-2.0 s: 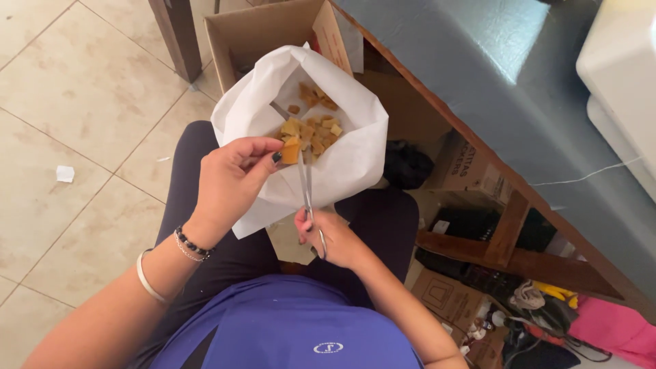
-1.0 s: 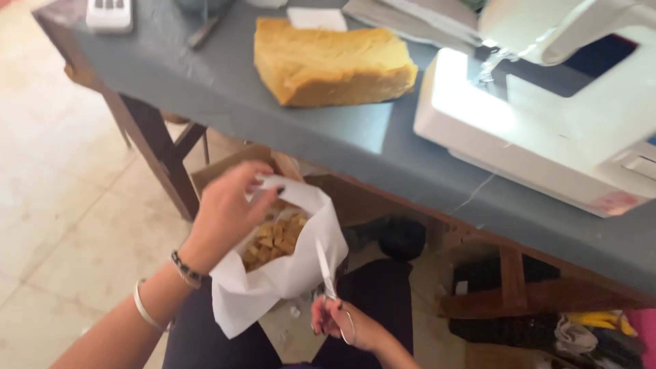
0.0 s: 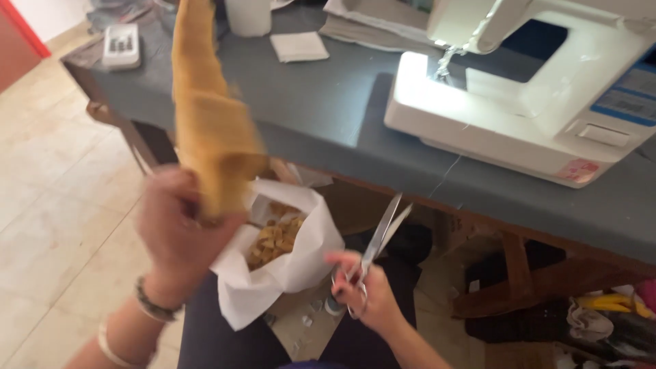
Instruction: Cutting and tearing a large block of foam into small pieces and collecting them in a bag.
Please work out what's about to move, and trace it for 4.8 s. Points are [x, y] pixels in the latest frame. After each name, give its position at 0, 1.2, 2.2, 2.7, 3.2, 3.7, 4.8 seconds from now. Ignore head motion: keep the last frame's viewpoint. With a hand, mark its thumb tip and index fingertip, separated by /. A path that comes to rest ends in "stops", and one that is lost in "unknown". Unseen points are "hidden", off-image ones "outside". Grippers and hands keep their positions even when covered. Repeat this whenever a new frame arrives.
metal scissors: [369, 256] [328, 224] [283, 270] [279, 288] [286, 317] [267, 294] [339, 276]
large yellow foam block: [210, 118] [167, 233] [173, 248] [187, 294] [200, 331] [179, 327] [324, 137]
left hand: [240, 203]/[202, 191] [237, 265]/[234, 240] [233, 279]/[235, 255] [223, 267]/[223, 243] [237, 295]/[224, 290] [228, 286]/[223, 280] [273, 210]/[273, 214]
right hand: [335, 286]/[325, 260] [310, 251]/[309, 252] [264, 295]/[286, 288] [271, 320]/[297, 301] [265, 345]/[285, 308] [260, 324]/[282, 312] [334, 292]/[336, 308]

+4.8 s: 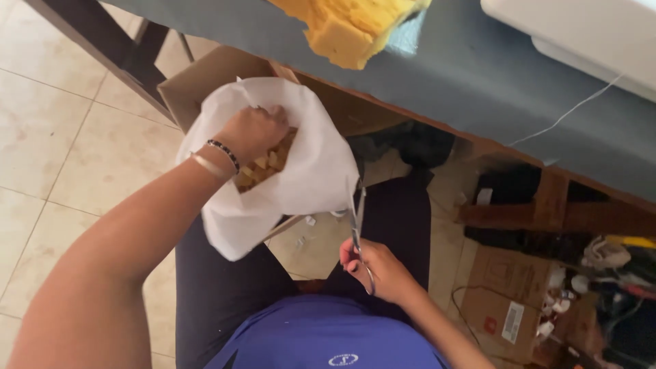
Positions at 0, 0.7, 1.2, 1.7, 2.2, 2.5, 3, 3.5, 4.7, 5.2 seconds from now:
metal scissors: [356, 234] [371, 212] [377, 219] [245, 179] [327, 259] [324, 265] [307, 273] [303, 247] [297, 253] [295, 254]
white bag of foam pieces: [269, 164] [269, 164] [269, 164] [249, 151] [284, 201] [272, 203] [261, 193] stops
short yellow foam chunk: hidden hidden [274, 124] [215, 163] [247, 243] [222, 251] [249, 234] [241, 237] [242, 235] [252, 235]
left hand: [269, 124]/[269, 130] [258, 141]/[265, 120] [259, 141]/[256, 149] [207, 168]/[199, 167] [231, 256]/[219, 266] [213, 266]/[199, 276] [224, 261]/[217, 228] [226, 265]/[214, 231] [222, 248]/[219, 223] [231, 244]/[228, 229]
right hand: [349, 261]/[348, 265] [339, 240]/[345, 231] [342, 237]/[354, 226] [278, 192]/[268, 164] [338, 250]/[334, 245] [338, 261]/[336, 247] [300, 308]/[307, 290] [299, 273]/[313, 282] [293, 281]/[312, 287] [290, 284]/[310, 289]

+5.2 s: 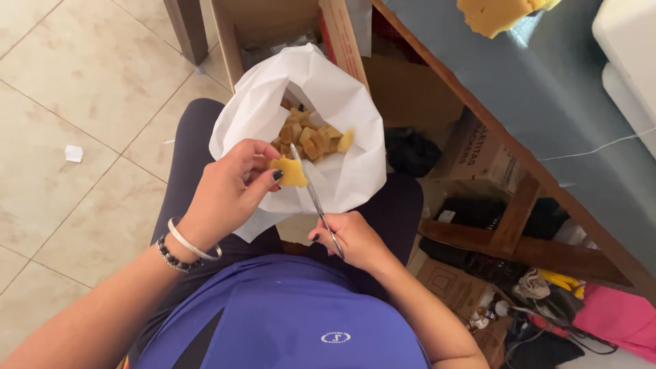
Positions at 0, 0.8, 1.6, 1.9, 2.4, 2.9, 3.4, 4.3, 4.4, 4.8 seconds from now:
metal scissors: [318, 205] [315, 208] [309, 202] [346, 203] [412, 216] [416, 227] [414, 226] [409, 173] stops
large yellow foam block: [500, 13] [500, 13] [500, 13] [500, 13] [500, 13] [500, 13] outside [545, 33] stops
white bag of foam pieces: [299, 135] [299, 135] [299, 135] [299, 135] [300, 144] [297, 158] stops
short yellow foam chunk: [289, 172] [296, 170] [297, 163] [308, 137] hidden hidden hidden hidden hidden hidden
left hand: [275, 172]/[275, 156] [286, 170]/[287, 157] [299, 171]/[293, 164] [298, 151]/[307, 132] [327, 181]/[326, 185] [483, 60]/[443, 66] [466, 47]/[458, 54] [410, 143]/[436, 71] [411, 144]/[440, 69] [407, 147]/[437, 64]
right hand: [309, 232]/[321, 243] [312, 229]/[312, 240] [304, 222]/[310, 239] [356, 241]/[336, 248] [391, 225]/[383, 227] [404, 244]/[382, 237] [405, 256]/[383, 241] [388, 200]/[381, 201] [384, 192]/[380, 202] [389, 195]/[378, 205]

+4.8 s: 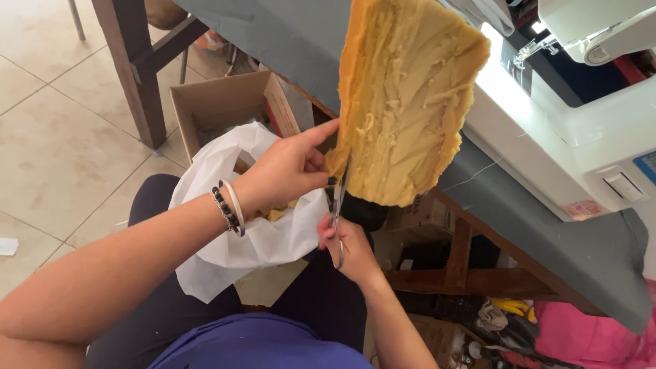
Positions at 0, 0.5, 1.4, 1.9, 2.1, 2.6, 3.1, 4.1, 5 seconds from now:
metal scissors: [338, 205] [336, 200] [333, 222] [340, 221] [347, 229] [381, 215] [298, 221] [294, 211] [290, 226]
large yellow foam block: [407, 100] [395, 103] [386, 113] [354, 120] [316, 142] [239, 62] [221, 28] [189, 66] [164, 135]
left hand: [327, 182]/[339, 122] [321, 193]/[333, 122] [320, 148]/[325, 110] [315, 107]/[280, 18] [269, 139]/[279, 88] [223, 164]/[219, 127] [266, 165]/[253, 130] [263, 189]/[259, 158] [148, 189]/[140, 116]
right hand: [323, 225]/[319, 239] [315, 218]/[318, 232] [313, 211]/[315, 230] [329, 218]/[342, 225] [346, 228]/[364, 226] [366, 255]/[377, 242] [266, 241]/[290, 219] [268, 238]/[288, 226] [273, 250]/[305, 240]

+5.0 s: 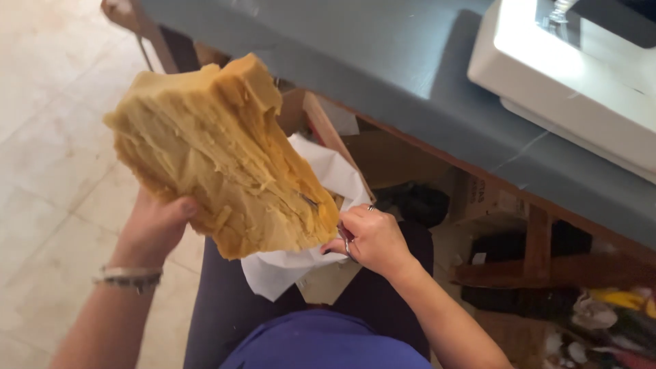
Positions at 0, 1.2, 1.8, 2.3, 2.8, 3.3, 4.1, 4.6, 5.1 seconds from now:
metal scissors: [333, 223] [364, 253] [355, 232] [355, 232] [329, 242] [364, 256] [464, 204] [438, 212] [322, 239]
large yellow foam block: [220, 159] [263, 192] [254, 182] [261, 194] [240, 201] [212, 195] [264, 36] [394, 42] hidden
long yellow foam strip: hidden hidden hidden hidden [303, 190] [280, 182] [407, 210] [386, 209] [254, 238]
left hand: [211, 203]/[199, 147] [260, 223]/[252, 190] [261, 204]/[251, 171] [268, 218]/[261, 187] [246, 220]/[238, 188] [214, 216]/[210, 186] [263, 64]/[248, 14] [378, 122]/[372, 107] [283, 195]/[284, 190]
right hand: [320, 247]/[350, 236] [337, 266]/[350, 242] [335, 262]/[356, 254] [341, 261]/[364, 252] [314, 258]/[344, 257] [379, 293]/[376, 286] [411, 215]/[407, 217] [378, 215]/[379, 212] [308, 270]/[312, 264]

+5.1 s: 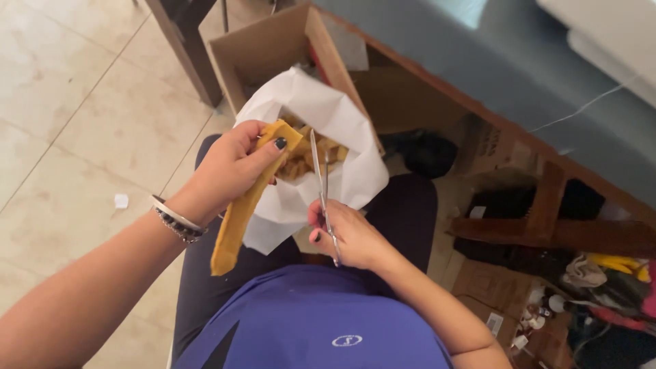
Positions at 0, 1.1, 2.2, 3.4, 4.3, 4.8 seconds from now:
metal scissors: [324, 200] [308, 209] [326, 197] [328, 188] [327, 194] [324, 206]
long yellow foam strip: [246, 195] [271, 204] [253, 193] [239, 191] [246, 199] [256, 201]
left hand: [282, 147]/[282, 140] [295, 166]/[297, 169] [296, 178]/[294, 177] [279, 173]/[283, 174] [287, 174]/[287, 178] [284, 172]/[288, 169]
right hand: [307, 235]/[311, 224] [297, 213]/[300, 240] [314, 216]/[332, 222] [324, 214]/[343, 224] [322, 217]/[342, 222] [318, 220]/[327, 233]

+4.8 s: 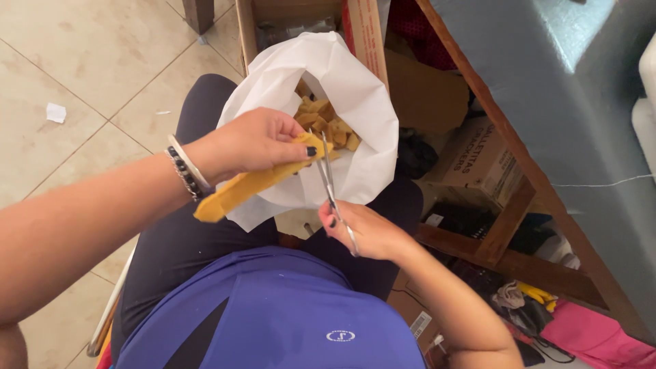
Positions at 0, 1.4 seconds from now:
long yellow foam strip: [261, 176] [250, 167]
left hand: [305, 154]/[306, 148] [291, 147]/[293, 150]

